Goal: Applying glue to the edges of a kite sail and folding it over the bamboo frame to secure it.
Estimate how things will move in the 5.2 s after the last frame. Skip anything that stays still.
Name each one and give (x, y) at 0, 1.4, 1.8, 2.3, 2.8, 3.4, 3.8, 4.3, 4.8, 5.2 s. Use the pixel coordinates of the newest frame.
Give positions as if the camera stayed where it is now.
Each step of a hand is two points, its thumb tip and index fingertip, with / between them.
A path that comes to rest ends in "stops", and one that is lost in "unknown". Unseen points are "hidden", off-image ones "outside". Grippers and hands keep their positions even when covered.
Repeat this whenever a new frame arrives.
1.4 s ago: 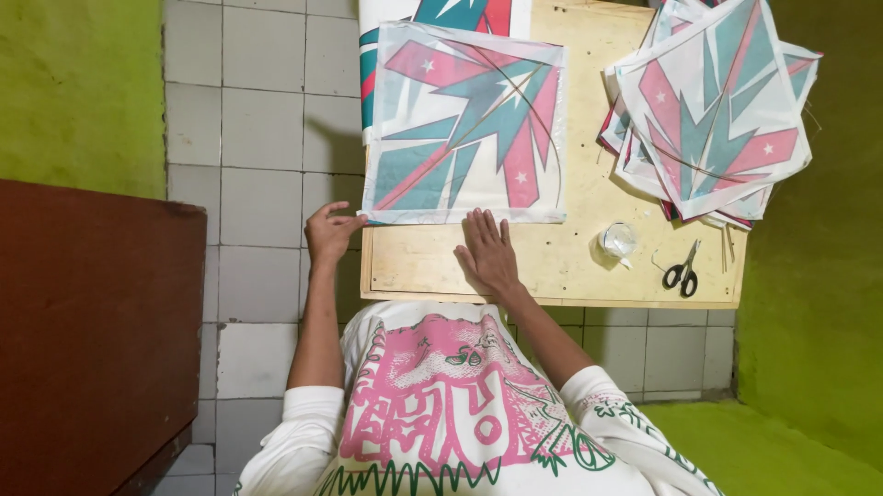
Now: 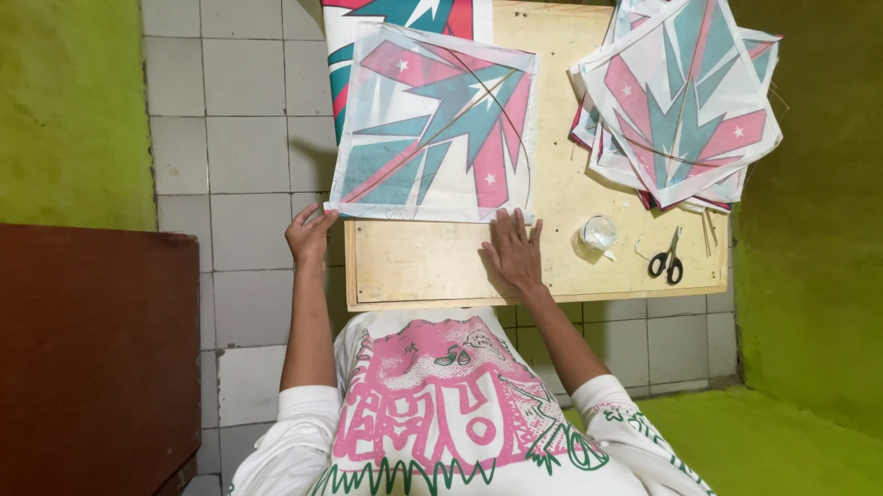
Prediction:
pink and teal kite with bamboo frame: (435, 127) (425, 116) (428, 114) (425, 111) (425, 106) (425, 110) (408, 134) (413, 112) (458, 130) (452, 127)
small clear glue jar: (595, 236) (554, 225) (552, 224) (551, 220) (549, 220) (548, 220) (537, 222) (565, 217) stops
left hand: (337, 212)/(315, 205) (466, 248)/(466, 233) (473, 260)/(476, 232) (473, 266)/(481, 235) (474, 267)/(477, 232) (469, 268)/(464, 233) (452, 261)/(448, 234) (464, 255)/(463, 226) (494, 253)/(505, 236) (491, 257)/(506, 239)
right hand: (482, 241)/(495, 213) (534, 237)/(577, 198) (528, 238)/(556, 221) (535, 223)/(549, 229) (532, 221)/(548, 227) (532, 230)/(548, 212) (518, 236)/(536, 215) (501, 265)/(508, 246) (510, 256)/(525, 237) (505, 252)/(519, 238)

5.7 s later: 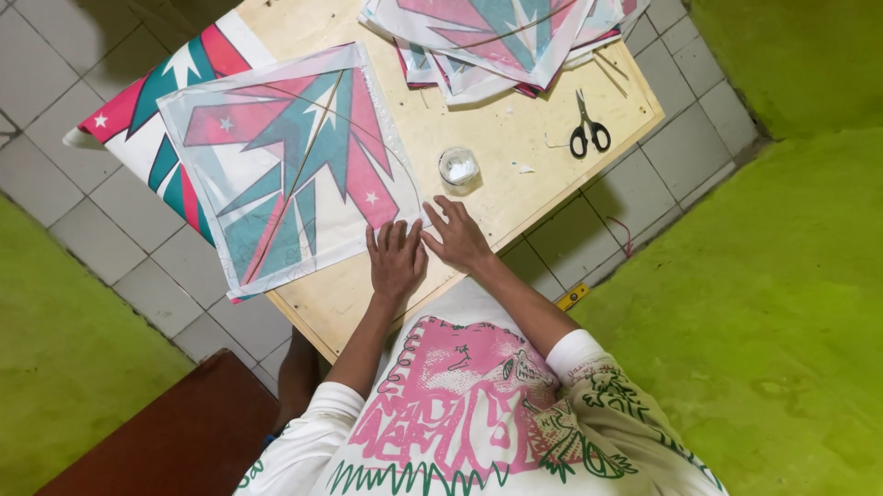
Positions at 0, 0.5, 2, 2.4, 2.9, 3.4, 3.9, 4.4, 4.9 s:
pink and teal kite with bamboo frame: (292, 168) (292, 174) (288, 176) (281, 176) (266, 182) (264, 178) (269, 184) (266, 190) (275, 199)
left hand: (420, 245)/(421, 222) (418, 244)/(414, 225) (412, 253)/(410, 237) (396, 265)/(391, 248) (396, 263)/(389, 242) (400, 268)/(390, 246) (380, 273)/(375, 270) (367, 299)/(357, 284) (348, 302)/(347, 295)
right hand: (419, 232)/(424, 205) (422, 232)/(420, 210) (413, 209)/(414, 198) (411, 205)/(413, 194) (408, 237)/(393, 218) (407, 248)/(396, 241) (395, 221)/(391, 223) (386, 241)/(383, 242) (363, 280)/(361, 277)

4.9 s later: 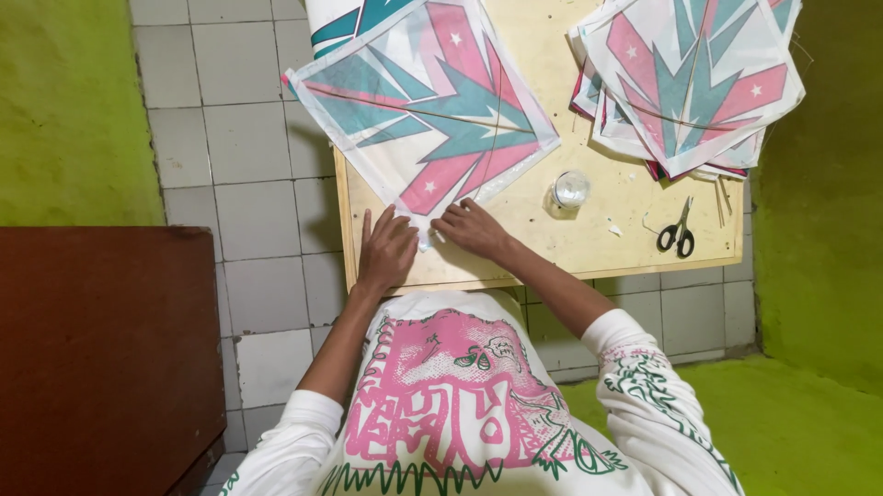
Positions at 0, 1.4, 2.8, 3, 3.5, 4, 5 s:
left hand: (418, 238)/(418, 233) (391, 251)/(384, 236) (405, 246)/(405, 233) (406, 246)/(401, 229) (402, 239)/(394, 220) (401, 238)/(378, 208) (433, 236)/(425, 234)
right hand: (437, 230)/(437, 227) (544, 130)/(544, 129) (436, 239)/(423, 224) (431, 238)/(419, 226) (426, 232)/(415, 214) (412, 235)/(409, 211) (525, 184)/(533, 169)

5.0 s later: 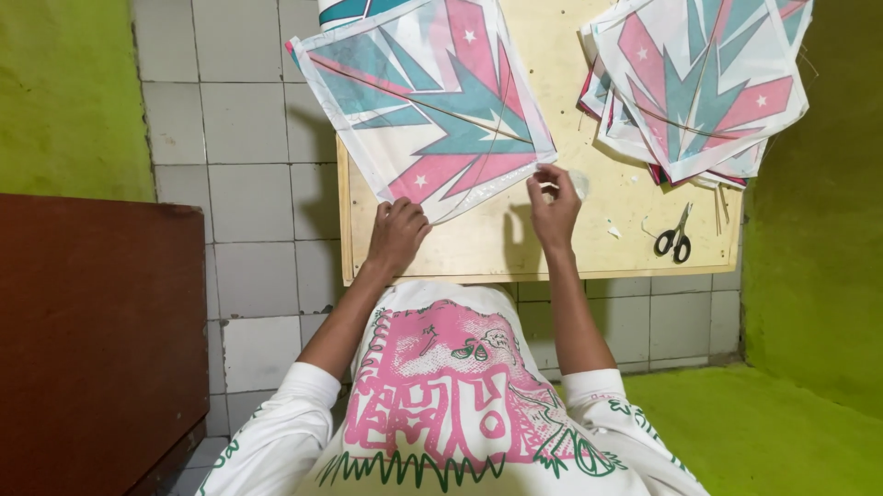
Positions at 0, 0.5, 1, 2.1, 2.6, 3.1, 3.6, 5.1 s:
left hand: (433, 227)/(425, 226) (396, 229)/(390, 229) (406, 233)/(401, 228) (401, 221)/(398, 210) (442, 263)/(434, 225) (447, 255)/(439, 214) (450, 215)/(451, 200) (444, 202)/(442, 205)
right hand: (529, 181)/(538, 166) (453, 218)/(448, 208) (450, 214)/(444, 203) (442, 210)/(431, 188) (443, 210)/(434, 192) (483, 214)/(479, 197) (522, 206)/(529, 186) (556, 196)/(575, 201)

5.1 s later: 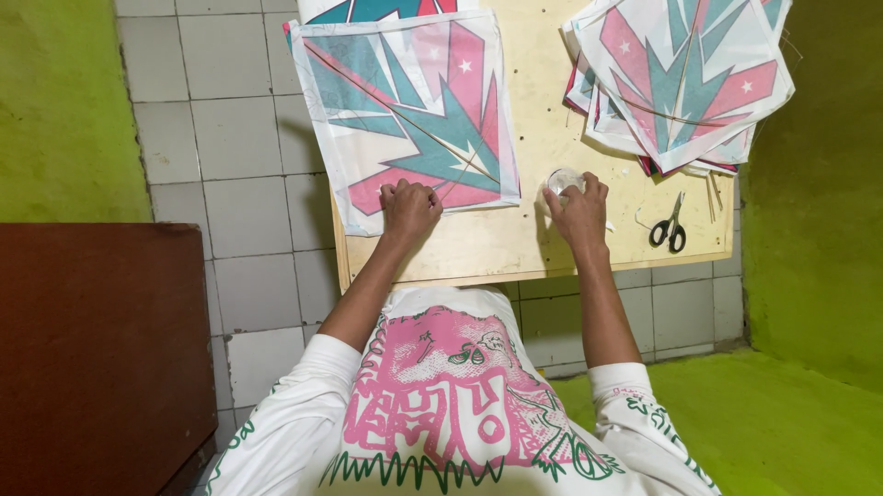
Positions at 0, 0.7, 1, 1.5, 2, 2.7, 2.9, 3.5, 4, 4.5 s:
pink and teal kite with bamboo frame: (407, 118) (406, 119) (407, 118) (409, 121) (406, 122) (405, 118) (402, 118) (402, 120) (405, 123) (404, 141)
left hand: (434, 205)/(432, 209) (434, 204)/(432, 208) (434, 206)/(432, 210) (435, 207)/(432, 211) (438, 209)/(435, 208) (457, 212)/(455, 206) (457, 212)/(455, 205) (480, 207)/(477, 200) (480, 203)/(476, 201) (450, 238)/(447, 234)
right hand: (545, 192)/(564, 196) (494, 222)/(514, 198) (497, 220)/(510, 201) (505, 215)/(532, 192) (515, 220)/(531, 190) (523, 193)/(536, 179) (518, 191)/(533, 176) (529, 191)/(534, 177) (522, 211)/(526, 174) (492, 247)/(495, 229)

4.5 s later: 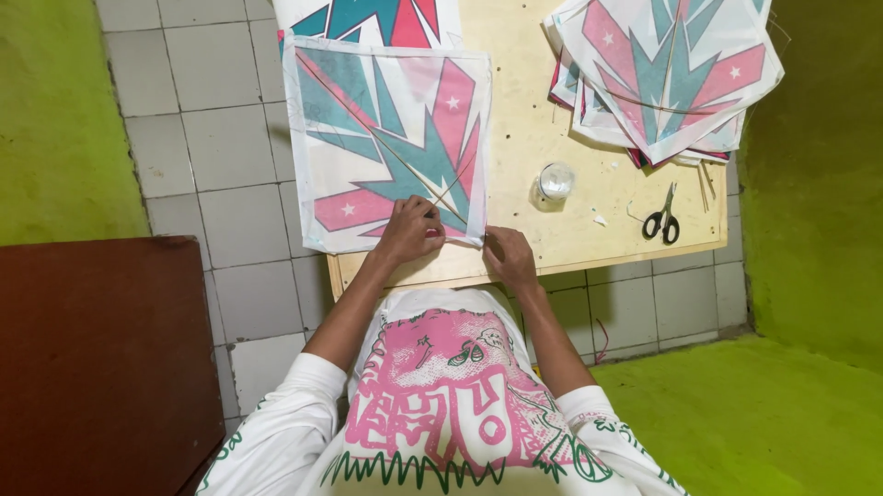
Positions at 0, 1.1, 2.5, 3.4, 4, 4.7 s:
left hand: (441, 240)/(438, 236) (447, 238)/(441, 232) (456, 232)/(447, 216) (455, 222)/(448, 213) (437, 208)/(436, 198) (441, 194)/(439, 183)
right hand: (484, 246)/(485, 228) (486, 232)/(493, 215) (487, 225)/(497, 205) (463, 243)/(472, 223) (460, 243)/(467, 218) (496, 235)/(510, 214)

